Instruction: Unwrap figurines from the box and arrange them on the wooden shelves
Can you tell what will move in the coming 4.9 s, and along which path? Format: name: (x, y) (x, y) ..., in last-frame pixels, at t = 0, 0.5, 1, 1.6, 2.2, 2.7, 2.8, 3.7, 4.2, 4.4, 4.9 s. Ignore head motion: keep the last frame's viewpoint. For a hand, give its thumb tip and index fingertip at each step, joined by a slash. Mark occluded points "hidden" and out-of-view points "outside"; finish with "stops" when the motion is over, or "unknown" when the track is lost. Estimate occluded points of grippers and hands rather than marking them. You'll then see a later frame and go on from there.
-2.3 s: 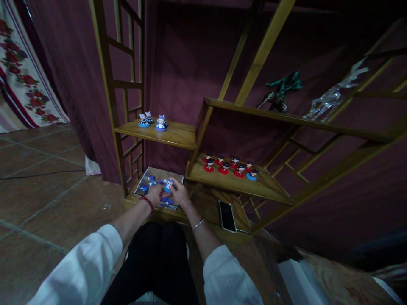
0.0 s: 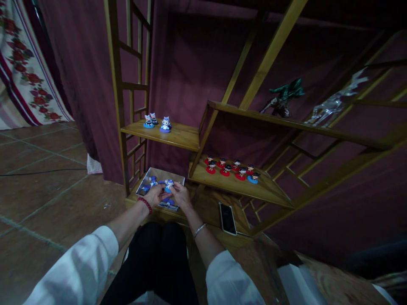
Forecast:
purple-haired figurine on blue base: (169, 186) (169, 184) (168, 188) (169, 188) (170, 187) (168, 182) (169, 181) (167, 178) (168, 178) (170, 176) (168, 174)
right hand: (170, 187)/(169, 183) (171, 186)/(169, 182) (169, 188)/(168, 185) (169, 190)/(168, 185) (169, 189)/(169, 186) (168, 183)/(167, 180) (168, 183)/(167, 178) (167, 180)/(165, 175) (168, 181)/(165, 175) (168, 179)/(167, 174) (166, 177)/(166, 171)

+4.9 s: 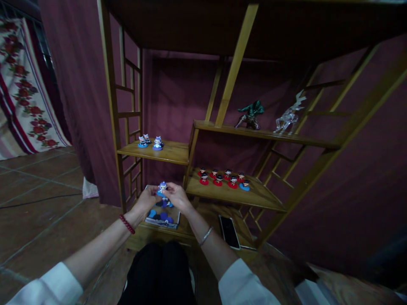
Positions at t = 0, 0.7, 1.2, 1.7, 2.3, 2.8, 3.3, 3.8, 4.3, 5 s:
purple-haired figurine on blue base: (162, 189) (161, 182) (161, 175) (162, 168) (167, 156) (169, 152) (170, 150) (170, 148) (171, 146) (173, 144)
left hand: (164, 198)/(163, 189) (163, 190)/(162, 183) (162, 184)/(160, 177) (164, 176)/(162, 170) (168, 165)/(165, 159) (170, 160)/(167, 155) (170, 157)/(168, 154) (170, 154)/(168, 151) (171, 152)/(169, 150) (172, 152)/(172, 154)
right hand: (161, 191)/(161, 186) (161, 185)/(159, 179) (160, 178)/(159, 172) (161, 171)/(160, 165) (166, 160)/(165, 154) (169, 155)/(167, 150) (171, 152)/(169, 148) unknown

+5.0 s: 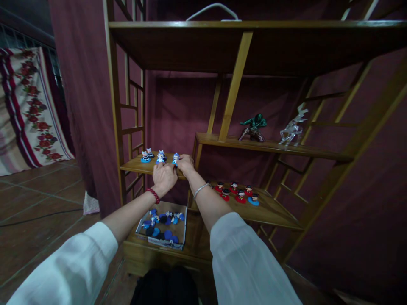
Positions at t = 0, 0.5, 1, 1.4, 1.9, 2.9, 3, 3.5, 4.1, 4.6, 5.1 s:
left hand: (174, 169)/(174, 171) (175, 168)/(174, 171) (179, 167)/(176, 170) (179, 168)/(177, 169) (179, 169)/(177, 171) (175, 168)/(174, 171) (175, 169)/(173, 172) (151, 157)/(155, 154) (155, 143)/(161, 150) (155, 140)/(162, 150) (154, 139)/(162, 149)
right hand: (175, 163)/(176, 161) (176, 162)/(175, 161) (176, 160)/(176, 158) (176, 160)/(175, 158) (177, 160)/(176, 159) (173, 151)/(172, 147) (171, 151)/(169, 148) (166, 154)/(165, 153) stops

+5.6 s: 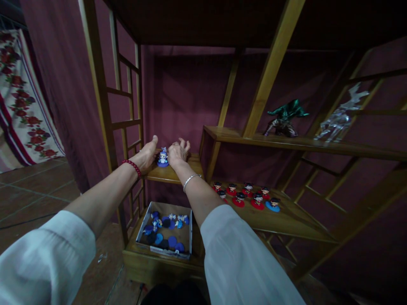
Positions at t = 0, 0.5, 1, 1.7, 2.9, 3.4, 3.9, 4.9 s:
left hand: (155, 135)/(163, 145) (155, 136)/(166, 147) (154, 147)/(154, 148) (160, 171)/(164, 171) (168, 215)/(172, 213) (168, 241)/(171, 242) (167, 247)/(170, 251) (160, 243)/(163, 239)

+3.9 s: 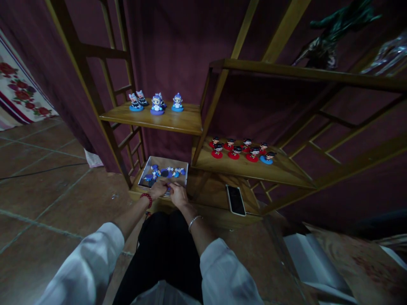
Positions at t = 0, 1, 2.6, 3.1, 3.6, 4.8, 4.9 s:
left hand: (166, 188)/(168, 192) (161, 186)/(163, 184) (162, 186)/(164, 184) (161, 186)/(165, 184) (162, 186)/(165, 184) (166, 184)/(171, 181) (167, 184)/(172, 181)
right hand: (173, 190)/(166, 187) (176, 184)/(173, 180) (176, 183)/(176, 174) (177, 180)/(175, 174) unknown

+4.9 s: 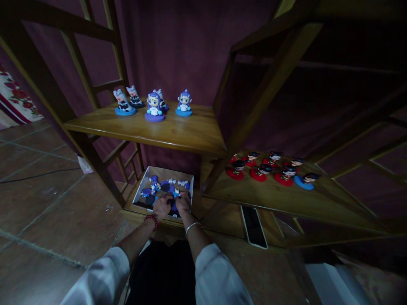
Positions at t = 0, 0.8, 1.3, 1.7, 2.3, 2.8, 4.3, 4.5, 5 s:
right hand: (178, 198)/(178, 196) (176, 198)/(176, 197) (174, 198)/(173, 197) (173, 200)/(170, 198) (172, 201)/(170, 198) (172, 201)/(171, 196) (173, 202)/(173, 199) (172, 202)/(172, 198) (171, 204)/(172, 197)

